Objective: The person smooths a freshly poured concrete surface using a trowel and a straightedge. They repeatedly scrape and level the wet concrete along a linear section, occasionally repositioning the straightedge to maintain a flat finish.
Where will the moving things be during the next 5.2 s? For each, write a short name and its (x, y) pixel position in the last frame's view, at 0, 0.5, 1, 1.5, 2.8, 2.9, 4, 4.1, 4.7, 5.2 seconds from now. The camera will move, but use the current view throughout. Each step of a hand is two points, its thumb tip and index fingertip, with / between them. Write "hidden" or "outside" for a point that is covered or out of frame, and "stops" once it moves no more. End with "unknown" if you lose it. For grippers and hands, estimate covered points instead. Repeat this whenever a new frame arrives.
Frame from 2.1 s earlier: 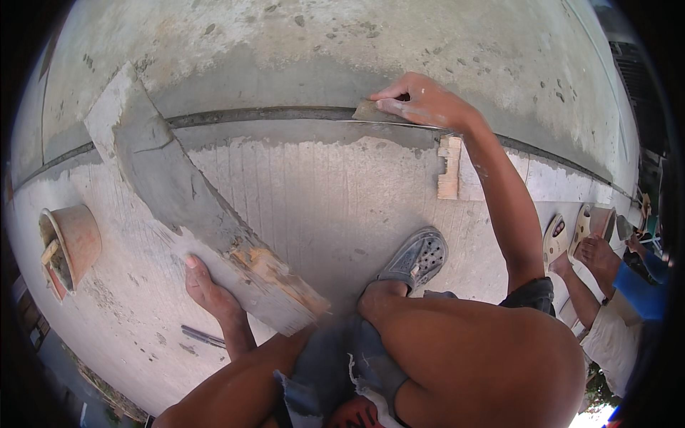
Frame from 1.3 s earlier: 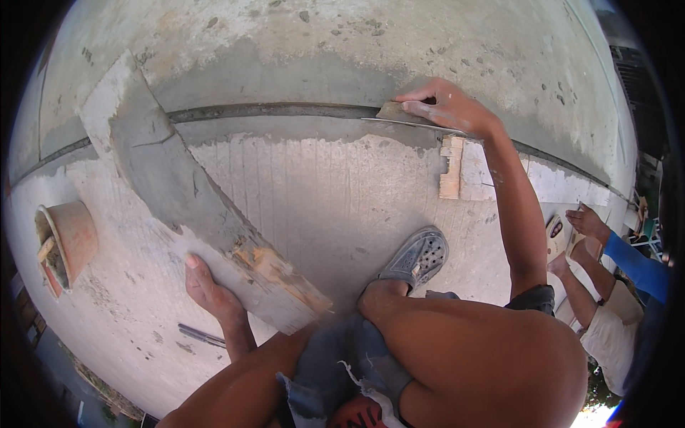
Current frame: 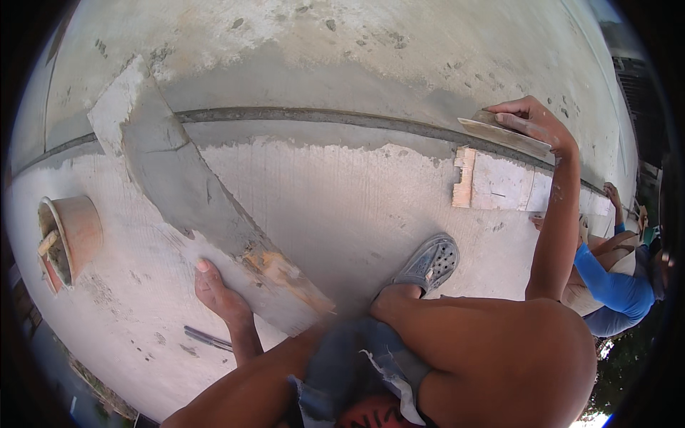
wooden board with mortar: (201, 205) (191, 209) (188, 213) (190, 213) (147, 244) (146, 253) (172, 235) (180, 222) (135, 199) (64, 268)
steel finishing trowel: (503, 133) (366, 113) (385, 119) (375, 117) (353, 261) (356, 259) (355, 252) (362, 239) (240, 183) hidden
left hand: (196, 263)/(213, 248) (191, 270)/(208, 251) (185, 273)/(210, 264) (188, 269)/(205, 252) (153, 283)/(156, 273) (149, 289)/(154, 279) (177, 264)/(182, 256) (185, 251)/(191, 244) (163, 244)/(169, 230) (73, 284)/(78, 270)
right hand: (494, 118)/(487, 114) (357, 103)/(359, 98) (375, 108)/(373, 102) (366, 107)/(363, 101) (347, 255)/(342, 255) (349, 252)/(344, 253) (351, 235)/(345, 238) (361, 223)/(355, 225) (354, 32)/(350, 31) unknown

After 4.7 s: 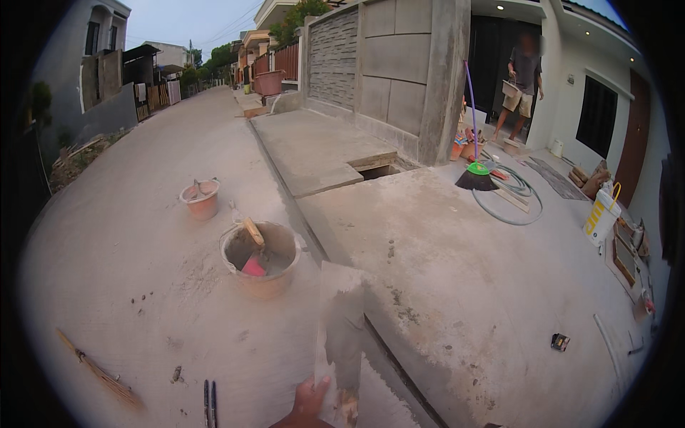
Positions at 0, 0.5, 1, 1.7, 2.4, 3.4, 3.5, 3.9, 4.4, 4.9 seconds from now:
wooden board with mortar: (345, 348) (260, 268) (220, 262) (146, 275) (190, 250) (200, 162) (197, 164) (195, 160) (167, 147) (241, 172)
steel finishing trowel: (426, 409) (478, 278) (348, 233) (308, 262) (294, 260) (277, 207) (275, 202) (244, 214) (281, 223) (306, 206)
large mortar bucket: (261, 258) (261, 258) (261, 258) (261, 258) (264, 241) (217, 240) (217, 234) (220, 213) stops
left hand: (327, 377)/(328, 374) (250, 278)/(257, 281) (207, 267)/(213, 274) (137, 282)/(141, 292) (183, 249)/(191, 251) (190, 175)/(202, 174) (185, 172)/(198, 172) (186, 164)/(194, 165) (169, 156)/(166, 164) (234, 171)/(234, 179)
right hand: (486, 391)/(484, 389) (486, 268)/(483, 264) (352, 234)/(344, 235) (317, 259)/(307, 258) (307, 253)/(298, 254) (276, 195)/(272, 201) (270, 194)/(266, 199) (248, 208)/(241, 210) (287, 221)/(283, 222) (307, 199)/(308, 202)

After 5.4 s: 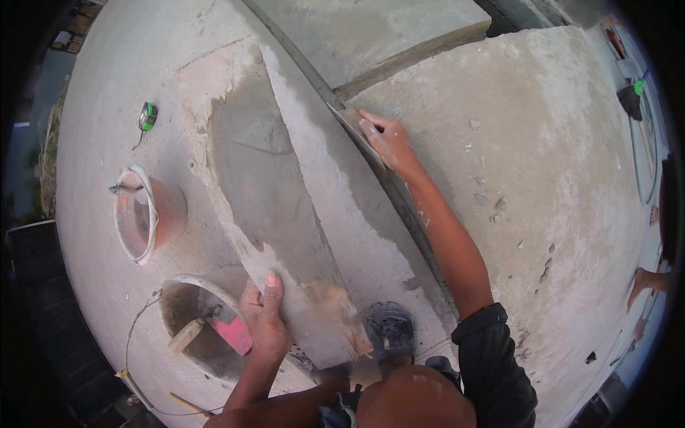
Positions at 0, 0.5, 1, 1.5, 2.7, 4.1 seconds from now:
wooden board with mortar: (273, 209) (273, 215) (282, 223) (288, 230) (295, 245) (201, 237)
steel finishing trowel: (359, 136) (378, 165) (362, 141) (376, 156) (382, 171) (521, 288)
left hand: (267, 277)/(272, 262) (264, 275)/(272, 262) (269, 280)/(277, 266) (273, 283)/(282, 270) (273, 286)/(284, 275) (177, 235)/(196, 221)
right hand: (362, 122)/(363, 113) (379, 150)/(377, 143) (368, 127)/(367, 120) (382, 143)/(379, 135) (386, 159)/(381, 151) (521, 295)/(527, 280)

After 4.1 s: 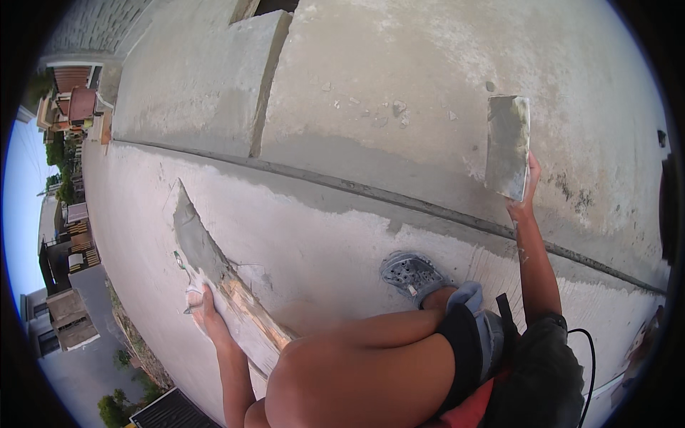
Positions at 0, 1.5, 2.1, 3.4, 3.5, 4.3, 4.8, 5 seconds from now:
wooden board with mortar: (225, 284) (265, 272) (266, 273) (259, 282) (257, 282) (268, 279) stops
steel finishing trowel: (507, 148) (318, 160) (326, 168) (299, 208) (300, 229) (299, 167) (300, 165) (310, 164)
left hand: (205, 286)/(220, 278) (264, 307)/(279, 299) (265, 307)/(280, 300) (261, 308)/(274, 301) (257, 308)/(270, 300) (262, 303)/(274, 294) stops
right hand: (512, 152)/(508, 136) (306, 153)/(310, 147) (317, 158)/(318, 152) (300, 214)/(304, 201) (301, 227)/(305, 213) (291, 164)/(290, 148) (290, 159)/(292, 149) (300, 161)/(302, 150)

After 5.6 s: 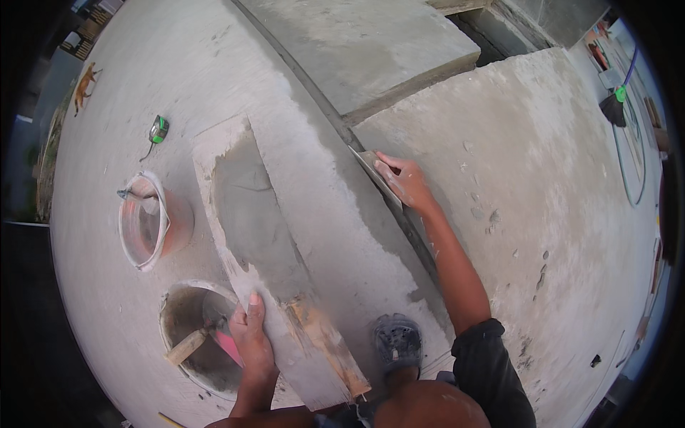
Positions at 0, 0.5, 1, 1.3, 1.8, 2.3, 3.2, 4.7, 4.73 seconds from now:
wooden board with mortar: (271, 262) (277, 258) (275, 262) (241, 262) (244, 279) (261, 271) (237, 254) (236, 258) (235, 260)
steel finishing trowel: (376, 175) (418, 225) (412, 223) (452, 230) (262, 237) (380, 275) (370, 221) (362, 255) (361, 245)
left hand: (252, 294)/(261, 287) (256, 294)/(265, 289) (256, 293)/(267, 282) (231, 299)/(246, 286) (228, 304)/(246, 296) (234, 297)/(251, 288) (226, 302)/(240, 289) (228, 308)/(242, 298) (229, 308)/(242, 298)
right hand: (380, 166)/(383, 156) (418, 214)/(418, 204) (414, 208)/(415, 198) (448, 219)/(434, 210) (257, 228)/(245, 199) (387, 260)/(367, 248) (363, 231)/(377, 220) (361, 255)/(375, 245) (361, 251)/(376, 241)

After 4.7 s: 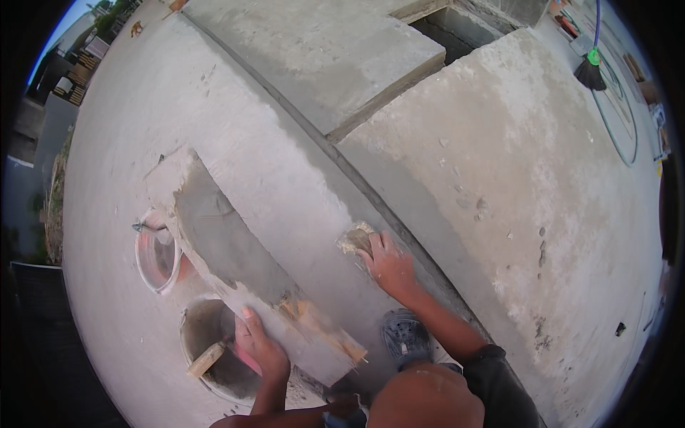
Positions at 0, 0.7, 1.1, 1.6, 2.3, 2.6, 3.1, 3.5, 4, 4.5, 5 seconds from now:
wooden board with mortar: (246, 267) (248, 259) (268, 256) (278, 268) (253, 257) stops
steel finishing trowel: (362, 245) (384, 243) (361, 255) (333, 264) (365, 226) (361, 231) (367, 250) (374, 257) (391, 209) (398, 218) (387, 203)
left hand: (244, 310)/(256, 302) (250, 304)/(261, 294) (264, 297)/(273, 291) (272, 305)/(284, 310) (246, 307)/(256, 295) (246, 308)/(257, 297) (247, 309)/(260, 299) (251, 308)/(259, 296) stops
right hand: (363, 251)/(376, 240) (380, 251)/(393, 242) (353, 256)/(355, 231) (319, 259)/(314, 242) (360, 239)/(370, 221) (357, 243)/(367, 229) (364, 256)/(373, 241) (374, 262)/(382, 244) (391, 197)/(392, 184) (398, 206)/(399, 196) (389, 191)/(389, 183)

